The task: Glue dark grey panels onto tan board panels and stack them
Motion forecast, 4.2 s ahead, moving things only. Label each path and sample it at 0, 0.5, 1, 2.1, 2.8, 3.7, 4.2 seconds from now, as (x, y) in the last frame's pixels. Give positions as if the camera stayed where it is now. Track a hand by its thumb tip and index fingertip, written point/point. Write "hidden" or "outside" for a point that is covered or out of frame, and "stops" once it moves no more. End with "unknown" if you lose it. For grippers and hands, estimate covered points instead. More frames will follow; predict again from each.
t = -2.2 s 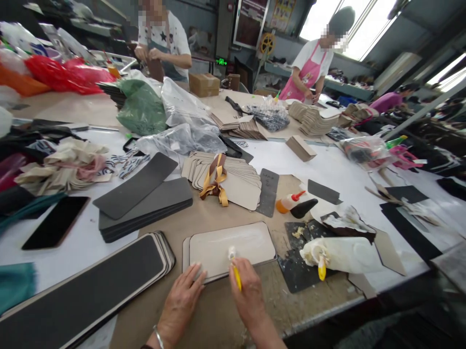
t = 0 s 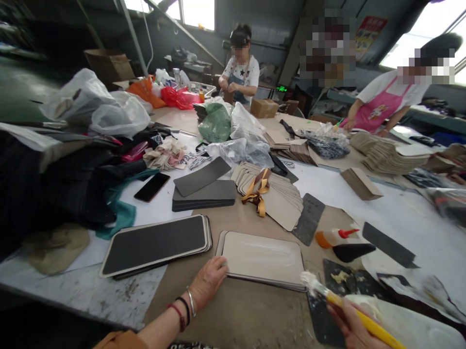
yellow-handled glue brush: hidden (250, 250) (274, 247) (240, 271) (316, 279) (310, 289) (250, 244)

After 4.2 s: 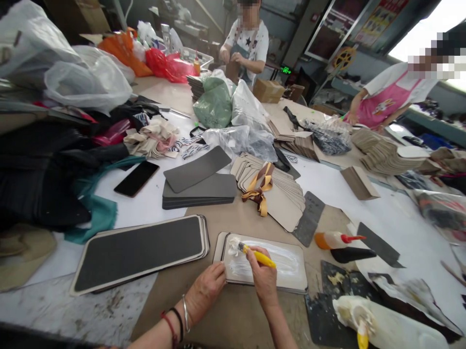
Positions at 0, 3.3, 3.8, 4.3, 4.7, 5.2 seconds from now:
yellow-handled glue brush: (254, 254) (321, 287) (305, 267) stops
dark grey panel: (198, 169) (276, 290) (272, 265) stops
left hand: (227, 278)/(232, 276) (239, 264)/(232, 270) (234, 248)/(227, 255) stops
right hand: (252, 251)/(250, 251) (309, 279)/(308, 284) (299, 264)/(302, 270) (299, 262)/(300, 268) stops

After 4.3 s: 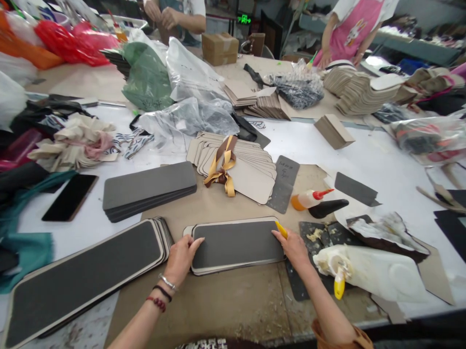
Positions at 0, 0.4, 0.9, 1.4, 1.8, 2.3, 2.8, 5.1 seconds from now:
dark grey panel: (237, 244) (238, 242) (240, 242) (239, 242) (238, 243) (239, 244) (235, 247) (225, 252)
tan board panel: (237, 243) (237, 243) (237, 243) (237, 243) (237, 243) (238, 250) (234, 251) (220, 259)
left hand: (201, 239)/(192, 249) (201, 238)/(193, 249) (200, 240)/(192, 250) (199, 243)/(192, 251) (197, 243)/(193, 246) (192, 250)/(197, 245) (194, 246)/(190, 250) (165, 253)/(169, 254)
right hand: (274, 231)/(278, 236) (274, 230)/(279, 235) (274, 230)/(278, 233) (274, 229)/(278, 233) (280, 229)/(284, 233) (282, 239)/(282, 238) (276, 241)/(280, 241) (275, 241)/(281, 246)

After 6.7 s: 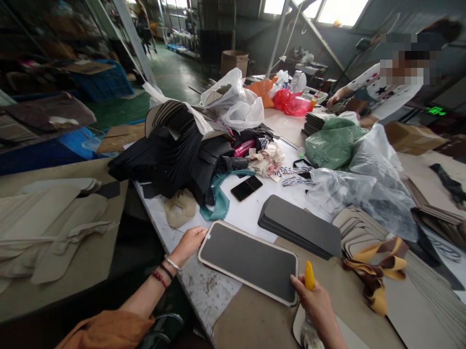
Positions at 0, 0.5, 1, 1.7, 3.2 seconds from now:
left hand: (212, 232)/(212, 238) (212, 234)/(211, 237) (211, 233)/(211, 235) (205, 236)/(201, 238) (223, 271)/(233, 260)
right hand: (293, 275)/(296, 287) (292, 276)/(296, 287) (293, 276)/(297, 282) (309, 280)/(307, 287) (297, 289)/(295, 296)

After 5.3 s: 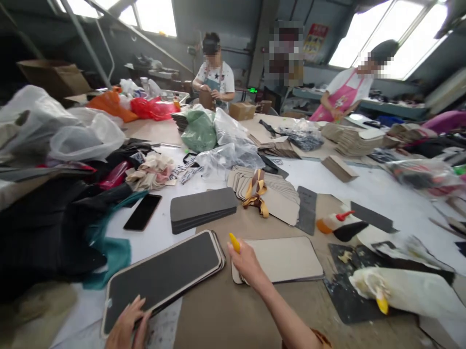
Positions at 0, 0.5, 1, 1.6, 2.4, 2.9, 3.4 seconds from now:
yellow-handled glue brush: (237, 245) (315, 264) (346, 279) (354, 285) (433, 306) outside outside
left hand: (148, 320)/(146, 300) (228, 308)/(228, 308) (269, 296)/(265, 294) (332, 294)/(322, 293) (328, 331)/(316, 335) (359, 279)/(357, 284) (341, 255)/(341, 261)
right hand: (231, 244)/(231, 251) (316, 249)/(303, 261) (355, 261)/(342, 273) (371, 278)/(345, 278) (444, 294)/(404, 294) outside outside

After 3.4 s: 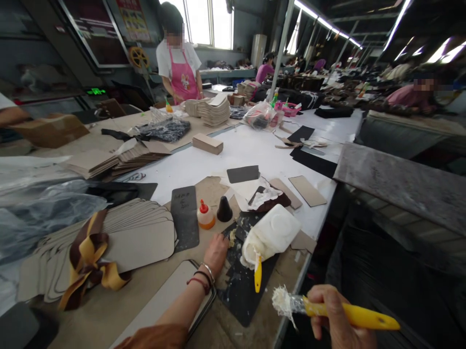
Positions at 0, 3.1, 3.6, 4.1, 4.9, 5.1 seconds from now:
yellow-handled glue brush: (335, 312) hidden hidden outside outside outside

